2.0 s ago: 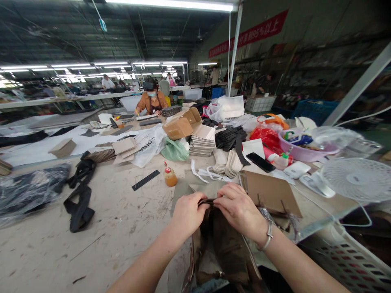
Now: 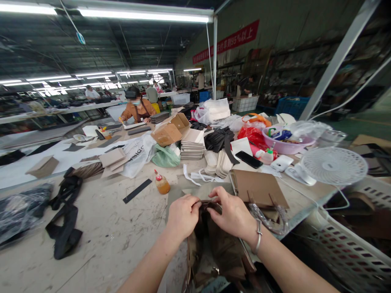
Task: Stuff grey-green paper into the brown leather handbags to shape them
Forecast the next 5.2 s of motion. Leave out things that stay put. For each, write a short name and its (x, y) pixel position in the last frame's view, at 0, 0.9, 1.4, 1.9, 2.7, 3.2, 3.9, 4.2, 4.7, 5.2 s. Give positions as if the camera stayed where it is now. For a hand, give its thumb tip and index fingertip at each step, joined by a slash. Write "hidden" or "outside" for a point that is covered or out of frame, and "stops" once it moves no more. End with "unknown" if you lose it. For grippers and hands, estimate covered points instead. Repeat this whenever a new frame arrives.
brown leather handbag: (214, 248) (215, 247) (216, 247) (213, 249) (200, 241) (176, 258) (213, 242) (212, 235) (213, 257) (211, 273)
left hand: (198, 203)/(201, 207) (203, 203)/(205, 206) (203, 201)/(206, 205) (202, 203)/(208, 204) (190, 198)/(191, 199) unknown
right hand: (211, 208)/(210, 195) (210, 203)/(204, 201) (210, 201)/(211, 206) (210, 203)/(211, 206) (232, 200)/(222, 192) (241, 250)/(216, 244) (231, 253)/(225, 220) (231, 262)/(227, 225) outside/(251, 245) (200, 235)/(191, 238)

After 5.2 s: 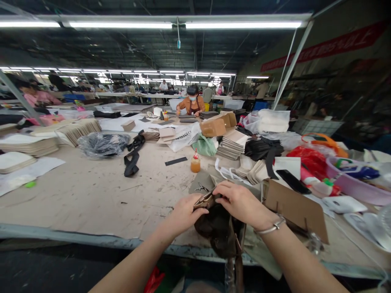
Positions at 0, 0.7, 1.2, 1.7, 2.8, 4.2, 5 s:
brown leather handbag: (220, 226) (221, 232) (223, 229) (224, 226) (229, 226) (229, 227) (227, 220)
left hand: (207, 211)/(210, 199) (202, 214)/(203, 204) (202, 207)/(207, 200) (205, 208)/(210, 202) (204, 206)/(212, 207) (208, 206)/(212, 207) (209, 201)/(209, 183)
right hand: (221, 198)/(213, 195) (221, 209)/(218, 208) (217, 210)/(212, 203) (216, 205)/(213, 208) (228, 210)/(214, 205) (222, 204)/(221, 210) (222, 195)/(225, 202)

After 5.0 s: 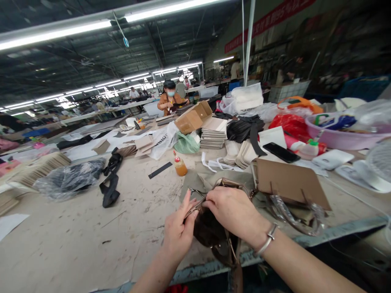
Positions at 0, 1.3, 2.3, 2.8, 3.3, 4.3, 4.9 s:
brown leather handbag: (219, 230) (222, 226) (223, 220) (221, 220) (223, 220) (226, 219) (229, 216)
left hand: (194, 212)/(189, 191) (203, 209)/(202, 205) (203, 209)/(201, 205) (195, 215)/(196, 208) (203, 204)/(197, 206) (216, 185)/(210, 193) (218, 180)/(215, 185)
right hand: (206, 201)/(212, 207) (216, 195)/(220, 195) (224, 187)/(224, 185) (225, 186)/(226, 185) (225, 184)/(226, 184) (232, 179)/(231, 178) (235, 179)/(232, 169)

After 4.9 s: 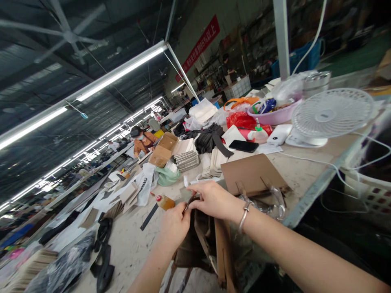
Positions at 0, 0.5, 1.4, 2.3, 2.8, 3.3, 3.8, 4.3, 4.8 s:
brown leather handbag: (205, 243) (200, 238) (204, 232) (204, 233) (203, 254) (208, 264) (202, 264) (202, 266) (206, 266)
left hand: (189, 207)/(189, 213) (190, 203)/(189, 206) (188, 202)/(186, 192) (188, 197)/(187, 201) (175, 216)/(168, 231) (189, 243)/(191, 223) (197, 237)/(195, 239) (197, 221)/(200, 225) (197, 230)/(196, 233)
right hand: (193, 203)/(190, 194) (219, 272)/(201, 233) (245, 247)/(222, 201) (244, 245)/(221, 201) (244, 239)/(216, 207) (233, 231)/(211, 220) (235, 230)/(209, 222) (231, 232)/(213, 233) (227, 223)/(208, 223)

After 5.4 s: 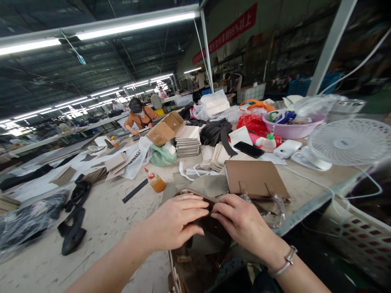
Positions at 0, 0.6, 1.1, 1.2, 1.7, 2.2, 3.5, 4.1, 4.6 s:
brown leather handbag: (202, 248) (201, 244) (202, 242) (203, 241) (202, 241) (203, 236) (200, 232) stops
left hand: (203, 227)/(212, 214) (200, 208)/(193, 215) (200, 198)/(195, 206) (201, 198)/(195, 205) (198, 199)/(194, 206) (197, 197)/(195, 203) (193, 195)/(192, 200) (194, 191)/(192, 197) (193, 191)/(191, 197)
right hand: (216, 213)/(213, 214) (222, 212)/(221, 202) (222, 207)/(221, 212) (222, 206)/(223, 214) (217, 219)/(216, 193) (206, 199)/(209, 204) (209, 198)/(219, 210) (210, 197)/(219, 208) (202, 202)/(211, 202)

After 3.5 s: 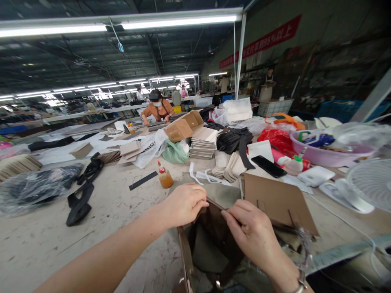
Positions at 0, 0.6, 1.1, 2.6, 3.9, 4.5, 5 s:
brown leather handbag: (211, 248) (213, 248) (213, 249) (203, 248) stops
left hand: (208, 203)/(205, 208) (209, 199)/(206, 205) (208, 198)/(205, 205) (202, 203)/(198, 207) (200, 206)/(199, 208) (201, 203)/(200, 207) (197, 214)/(201, 191)
right hand: (227, 212)/(235, 228) (228, 211)/(235, 227) (218, 214)/(226, 216) (209, 213)/(216, 216) (211, 213)/(223, 228) (207, 220)/(213, 213) (210, 205)/(220, 217)

